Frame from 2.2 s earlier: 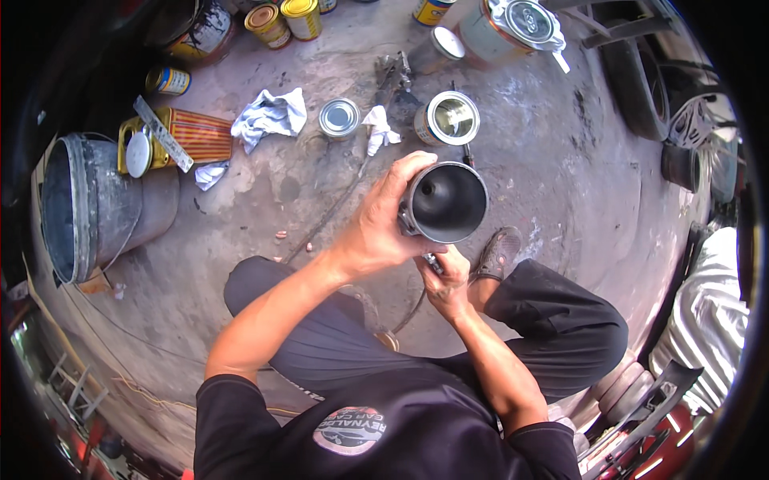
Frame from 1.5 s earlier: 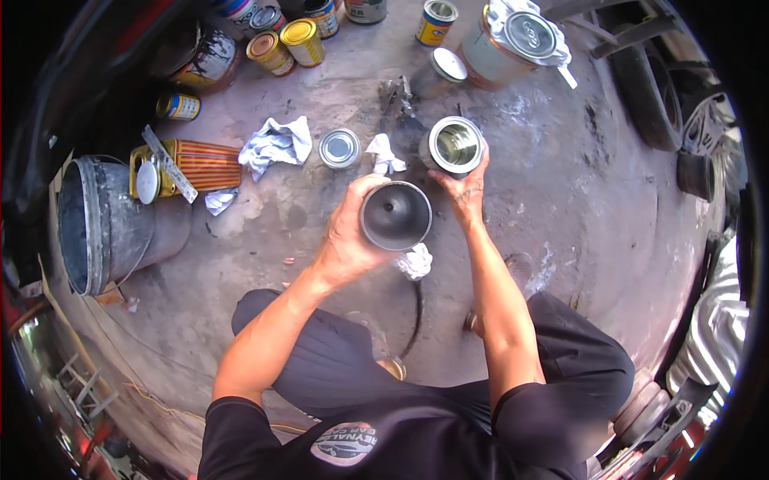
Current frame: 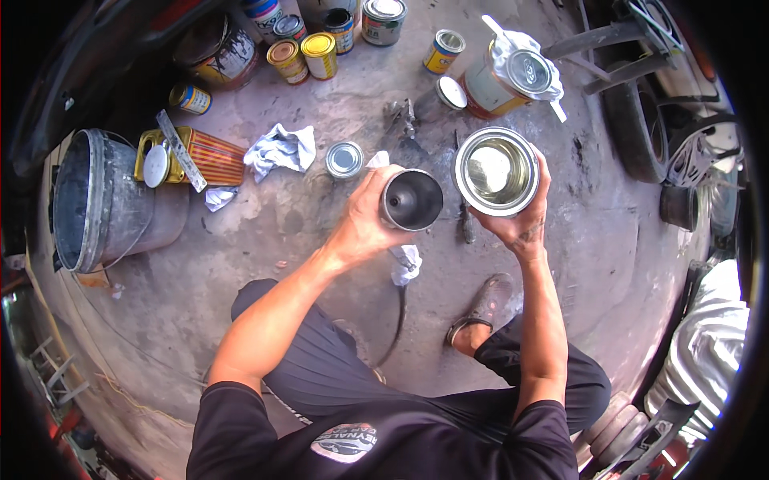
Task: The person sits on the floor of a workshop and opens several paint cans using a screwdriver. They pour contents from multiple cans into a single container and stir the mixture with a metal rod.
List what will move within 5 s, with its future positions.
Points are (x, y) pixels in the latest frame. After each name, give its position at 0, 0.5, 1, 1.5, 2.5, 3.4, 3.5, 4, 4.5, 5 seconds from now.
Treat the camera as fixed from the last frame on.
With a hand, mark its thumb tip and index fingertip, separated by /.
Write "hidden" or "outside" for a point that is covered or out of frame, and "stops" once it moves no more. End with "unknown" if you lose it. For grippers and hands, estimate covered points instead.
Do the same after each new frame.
spray gun with metal cup: (411, 200) (412, 198) (410, 196) (409, 196) (410, 196) (411, 196) (410, 196) (390, 196) (381, 210) (397, 210)
medium yellow and blue paint can: (495, 172) (491, 183) (478, 187) (471, 187) (469, 183) (488, 191) (496, 187) (473, 176) (448, 177) (440, 183)
left hand: (414, 228)/(410, 174) (416, 224)/(406, 167) (420, 223)/(408, 164) (421, 224)/(408, 165) (421, 223)/(409, 167) (420, 220)/(410, 171) (419, 220)/(410, 171) (400, 223)/(385, 167) (397, 240)/(377, 175) (406, 238)/(395, 177)
right hand: (470, 202)/(530, 144) (480, 218)/(526, 141) (484, 225)/(517, 142) (483, 224)/(512, 141) (482, 219)/(508, 139) (477, 234)/(538, 143) (482, 235)/(549, 142) (463, 208)/(517, 156) (423, 198)/(466, 167) (500, 158)/(516, 125)

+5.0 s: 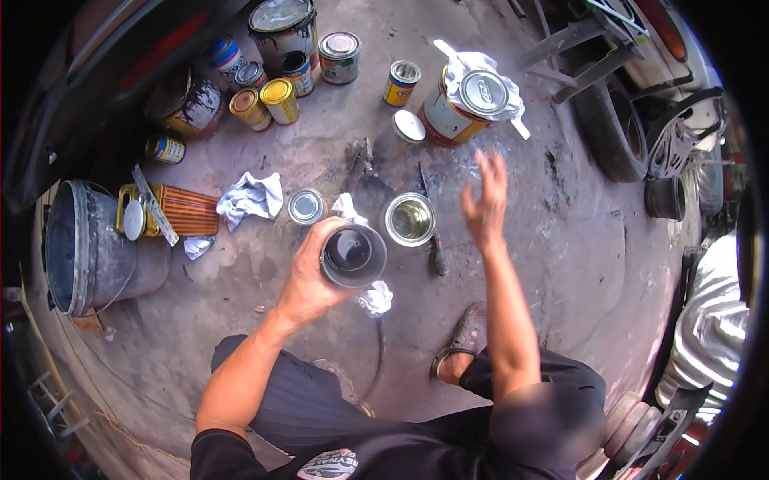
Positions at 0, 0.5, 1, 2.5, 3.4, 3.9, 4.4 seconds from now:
spray gun with metal cup: (353, 256) (342, 262) (345, 260) (341, 271) (335, 265) (332, 277) (304, 302)
medium yellow and blue paint can: (408, 220) (408, 220) (408, 220) (408, 220) (389, 224) (337, 159) (308, 107)
medium round metal lid: (484, 92) (487, 85) (405, 216) hidden (393, 222) (344, 137) (308, 95)
left hand: (366, 282)/(348, 224) (358, 287)/(336, 231) (354, 285)/(336, 225) (352, 296)/(330, 238) (349, 290)/(323, 230) (346, 303)/(317, 244) (322, 321)/(281, 270)
right hand: (464, 187)/(476, 152) (466, 103)/(483, 76) (398, 239)/(406, 205) (382, 186)/(380, 166) (400, 238)/(389, 195) (378, 160)/(363, 98) (328, 119)/(314, 88)

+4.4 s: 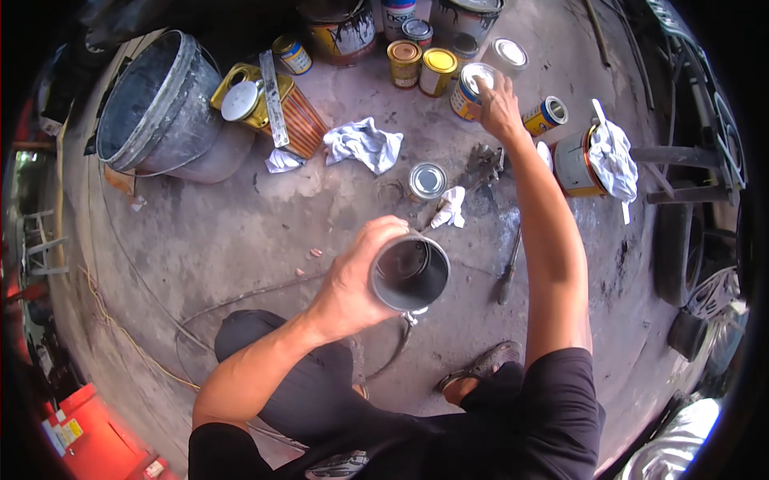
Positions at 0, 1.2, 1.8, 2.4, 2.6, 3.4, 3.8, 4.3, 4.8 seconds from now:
spray gun with metal cup: (410, 272) (403, 257) (408, 256) (411, 258) (412, 258) (406, 254) (398, 243) (407, 228) (425, 222)
small yellow and blue can: (427, 184) (427, 184) (427, 184) (427, 184) (427, 184) (427, 184) (430, 188) (466, 171) (478, 187)
small round metal lid: (428, 180) (428, 180) (427, 178) (427, 181) (427, 182) (624, 161) stops
left hand: (412, 298)/(408, 230) (409, 287)/(401, 216) (413, 285)/(406, 215) (416, 285)/(411, 216) (416, 285)/(411, 216) (409, 286)/(407, 216) (407, 279)/(400, 209) (410, 259)/(401, 194) (427, 253)/(419, 194)
right hand: (472, 111)/(473, 77) (433, 201)/(420, 169) (426, 205)/(412, 181) (423, 203)/(413, 181) (423, 205)/(414, 181) (601, 155)/(611, 144) (420, 209)/(443, 169) (454, 193)/(480, 142) (487, 218)/(489, 148)

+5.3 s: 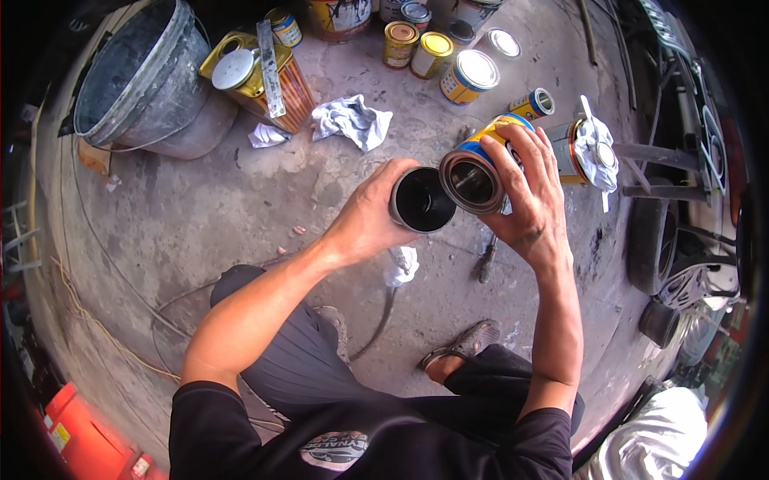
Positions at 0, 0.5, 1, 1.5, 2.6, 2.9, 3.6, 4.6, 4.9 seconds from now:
spray gun with metal cup: (423, 200) (422, 199) (423, 199) (424, 199) (425, 207) (427, 219) (423, 220) (429, 235) (423, 242)
small yellow and blue can: (487, 166) (486, 160) (488, 159) (488, 158) (481, 125) (448, 111) stops
small round metal lid: (606, 155) (606, 155) (606, 155) (606, 155) (606, 155) (606, 155) (606, 153) (451, 101) (460, 100)
left hand: (425, 234)/(423, 170) (423, 234)/(425, 169) (424, 233)/(424, 169) (425, 232)/(425, 169) (427, 235)/(428, 177) (427, 246)/(430, 187) (428, 249)/(428, 186) (424, 258)/(432, 196) (422, 266)/(426, 200)
right hand: (476, 196)/(481, 139) (476, 188)/(472, 143) (488, 189)/(468, 148) (487, 187)/(465, 149) (466, 150)/(498, 104) (434, 121)/(460, 99) (597, 145)/(612, 140) (448, 120)/(450, 106) (477, 7)/outside

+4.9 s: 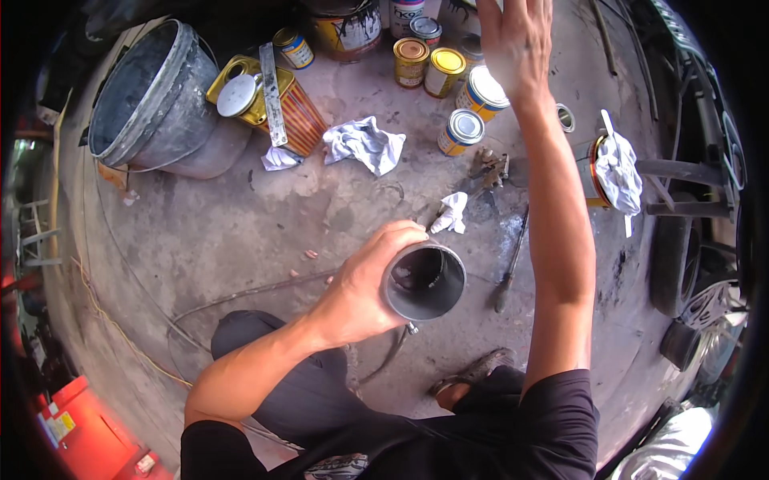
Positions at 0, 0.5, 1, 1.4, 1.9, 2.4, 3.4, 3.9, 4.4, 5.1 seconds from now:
spray gun with metal cup: (424, 281) (419, 272) (428, 278) (430, 282) (416, 257) (426, 242) (441, 232) (443, 230) (441, 228) (436, 226)
small yellow and blue can: (460, 132) (460, 132) (455, 132) (446, 97) (449, 104) stops
small round metal lid: (466, 125) (464, 124) (462, 124) (451, 86) (455, 96) stops
flat metal stirring stick: (273, 96) (273, 96) (273, 96) (273, 96) (273, 96) (273, 96) (474, 238) (448, 240) (465, 221) (450, 230)
left hand: (424, 305)/(428, 238) (419, 299)/(421, 231) (429, 308)/(431, 233) (430, 308)/(435, 235) (422, 293)/(425, 218) (428, 269)/(422, 209) (436, 259)/(443, 204) (439, 257)/(447, 205) (436, 253)/(445, 201) (434, 252)/(439, 202)
right hand: (483, 18)/outside (436, 84)/(440, 56) (449, 144)/(461, 106) (442, 104)/(449, 77) (542, 200)/(542, 192) (323, 114)/(271, 117) (526, 240)/(528, 219) (466, 241)/(468, 226) (469, 232)/(472, 219) (463, 231)/(464, 219)

